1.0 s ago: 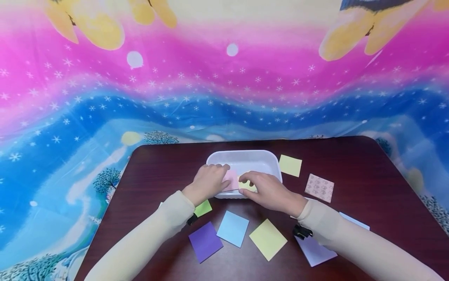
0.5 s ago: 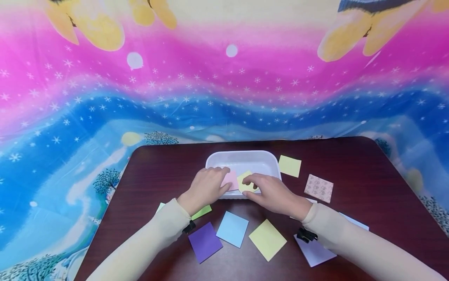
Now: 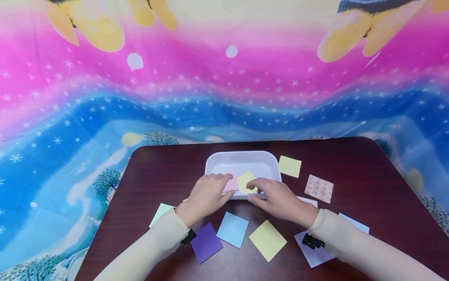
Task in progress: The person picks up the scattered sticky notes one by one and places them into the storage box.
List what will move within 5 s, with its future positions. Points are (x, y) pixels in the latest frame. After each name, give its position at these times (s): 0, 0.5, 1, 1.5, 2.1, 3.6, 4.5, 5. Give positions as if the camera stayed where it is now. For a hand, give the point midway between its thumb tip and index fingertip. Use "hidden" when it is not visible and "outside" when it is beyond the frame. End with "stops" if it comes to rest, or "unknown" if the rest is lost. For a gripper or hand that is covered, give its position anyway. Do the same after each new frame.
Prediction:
left hand: (235, 185) (234, 191) (239, 197) (242, 204) (251, 210) (256, 213) stops
right hand: (249, 194) (252, 197) (255, 202) (258, 206) (268, 202) (332, 199) (350, 222) (351, 230)

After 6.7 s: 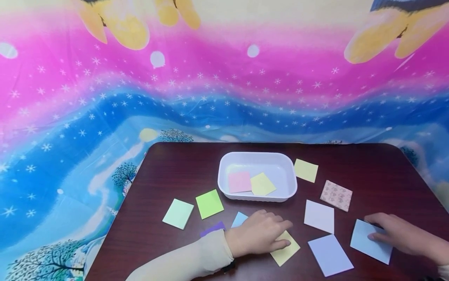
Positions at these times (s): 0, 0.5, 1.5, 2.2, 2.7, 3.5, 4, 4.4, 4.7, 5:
pale blue sticky note pad: (372, 241) (372, 230) (347, 206) (332, 199) (320, 192) (301, 182) (288, 176) (279, 174) (274, 176) (270, 178)
left hand: (292, 236) (295, 234) (291, 215) (278, 208) (269, 203) (262, 198) (258, 197) stops
right hand: (369, 230) (367, 222) (346, 202) (335, 197) (322, 190) (304, 178) (291, 173) (282, 168) (276, 171) (271, 174)

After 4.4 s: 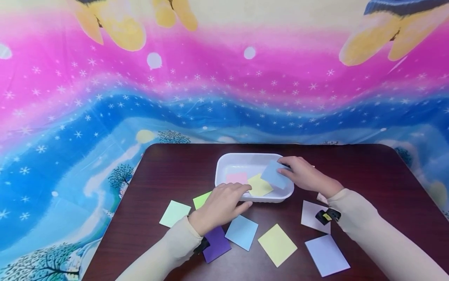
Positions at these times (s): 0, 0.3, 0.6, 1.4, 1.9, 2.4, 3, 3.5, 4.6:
pale blue sticky note pad: (276, 175) (271, 176) (267, 179) stops
left hand: (254, 197) (252, 197) (252, 197) (252, 198) (252, 198) (252, 196) (252, 196) (252, 199) (235, 200)
right hand: (279, 169) (273, 172) (268, 175) (267, 174) (264, 172) (263, 174) (267, 181) (268, 189) (255, 210)

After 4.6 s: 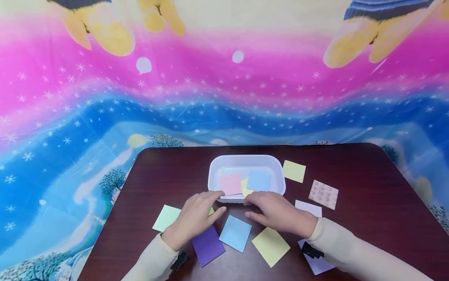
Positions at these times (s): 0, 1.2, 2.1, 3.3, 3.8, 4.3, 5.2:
pale mint green sticky note pad: (168, 219) (168, 219) (169, 221) (163, 224) (164, 216) (166, 206) (175, 190)
left hand: (227, 202) (192, 205) (175, 222) (168, 218) (167, 210) (169, 201) (175, 186)
right hand: (247, 211) (237, 221) (234, 221) (233, 222) (232, 221) (230, 216) (233, 211)

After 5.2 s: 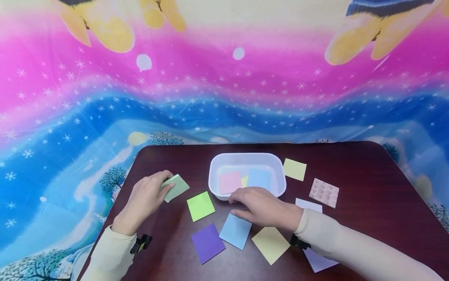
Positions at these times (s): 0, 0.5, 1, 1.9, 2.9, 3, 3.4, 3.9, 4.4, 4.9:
pale mint green sticky note pad: (175, 187) (182, 183) (187, 181) (204, 175) (225, 173) (227, 173) (232, 177) (237, 180) stops
left hand: (176, 183) (182, 180) (187, 178) (204, 172) (227, 168) (229, 169) (235, 171) (240, 174) (244, 177) (247, 175)
right hand: (233, 209) (241, 205) (241, 203) (252, 197) (262, 196) stops

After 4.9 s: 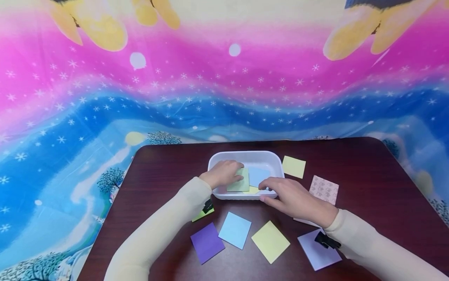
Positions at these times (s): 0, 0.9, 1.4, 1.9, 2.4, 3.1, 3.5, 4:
left hand: (245, 174) (247, 171) (246, 172) (246, 175) (248, 184) (253, 197) (258, 203) (267, 211)
right hand: (261, 195) (261, 195) (262, 195) (264, 195) (267, 197) (276, 203) (283, 205) (294, 203)

